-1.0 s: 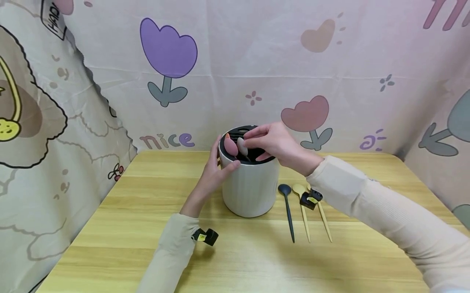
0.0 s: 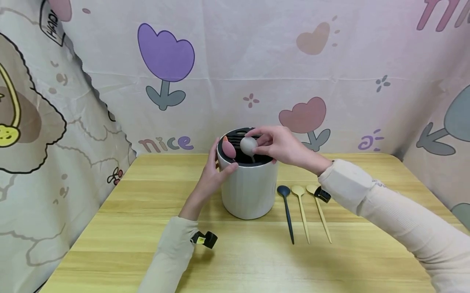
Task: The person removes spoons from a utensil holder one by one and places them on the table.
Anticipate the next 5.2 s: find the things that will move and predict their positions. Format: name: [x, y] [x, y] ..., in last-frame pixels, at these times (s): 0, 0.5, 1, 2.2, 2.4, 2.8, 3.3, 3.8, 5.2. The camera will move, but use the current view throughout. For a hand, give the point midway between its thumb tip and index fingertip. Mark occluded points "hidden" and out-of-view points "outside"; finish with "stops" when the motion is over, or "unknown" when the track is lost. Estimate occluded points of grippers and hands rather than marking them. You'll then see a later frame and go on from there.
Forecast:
white plastic spoon: [248, 147] [255, 144] [268, 132] [289, 136] [289, 150] [292, 167] [300, 184] [318, 198] [337, 210]
right hand: [245, 146] [252, 141] [265, 115] [289, 109] [286, 120] [286, 138] [290, 156] [308, 173] [325, 189]

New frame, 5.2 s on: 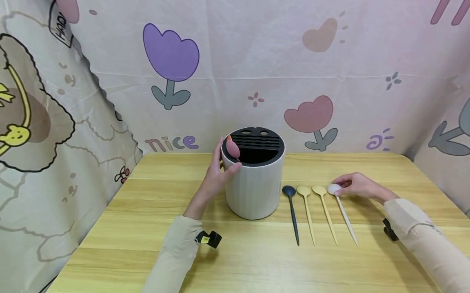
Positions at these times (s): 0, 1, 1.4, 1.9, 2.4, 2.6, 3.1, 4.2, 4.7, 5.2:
pink plastic spoon: [234, 149] [234, 149] [234, 149] [234, 149] [234, 149] [234, 149] [233, 148] [249, 149] [249, 141] [249, 131]
right hand: [331, 190] [329, 161] [300, 160] [278, 144] [245, 141] [236, 144] [228, 148] [250, 149] [250, 132] [249, 114]

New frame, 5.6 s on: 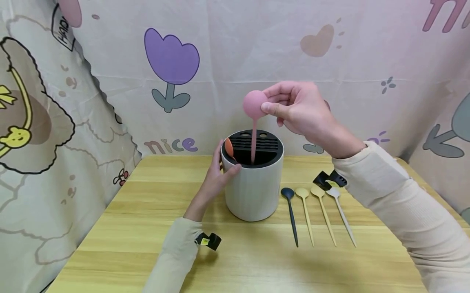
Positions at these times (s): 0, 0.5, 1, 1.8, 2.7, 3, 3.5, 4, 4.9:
pink plastic spoon: [255, 124] [265, 124] [278, 156] [280, 178] [321, 202] [334, 199] [355, 211] stops
right hand: [256, 102] [263, 86] [265, 122] [274, 147] [311, 173] [324, 177] [344, 187] [346, 189] [343, 183]

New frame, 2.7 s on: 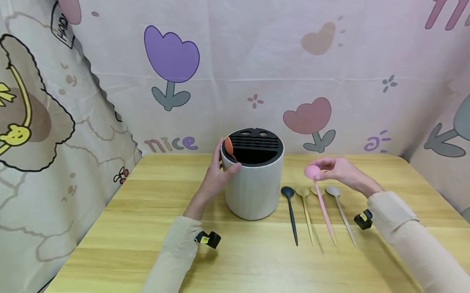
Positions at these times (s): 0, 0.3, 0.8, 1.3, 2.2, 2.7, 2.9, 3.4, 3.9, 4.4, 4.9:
pink plastic spoon: [322, 201] [334, 199] [356, 210] [360, 209] [362, 214] stops
right hand: [311, 172] [325, 176] [345, 186] [347, 188] [344, 182] [326, 166] [312, 153] [279, 135] [246, 137] [222, 143] [226, 143]

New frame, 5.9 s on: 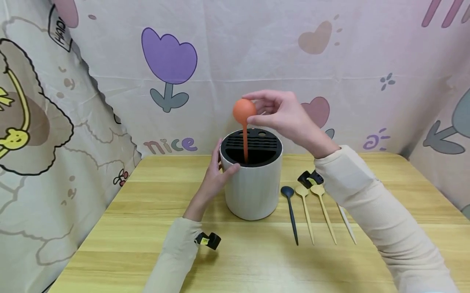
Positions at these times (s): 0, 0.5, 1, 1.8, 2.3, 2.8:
orange plastic spoon: [245, 128] [271, 111] [288, 150] [312, 182] [359, 206] hidden
right hand: [241, 110] [271, 80] [279, 117] [302, 154] [348, 180] unknown

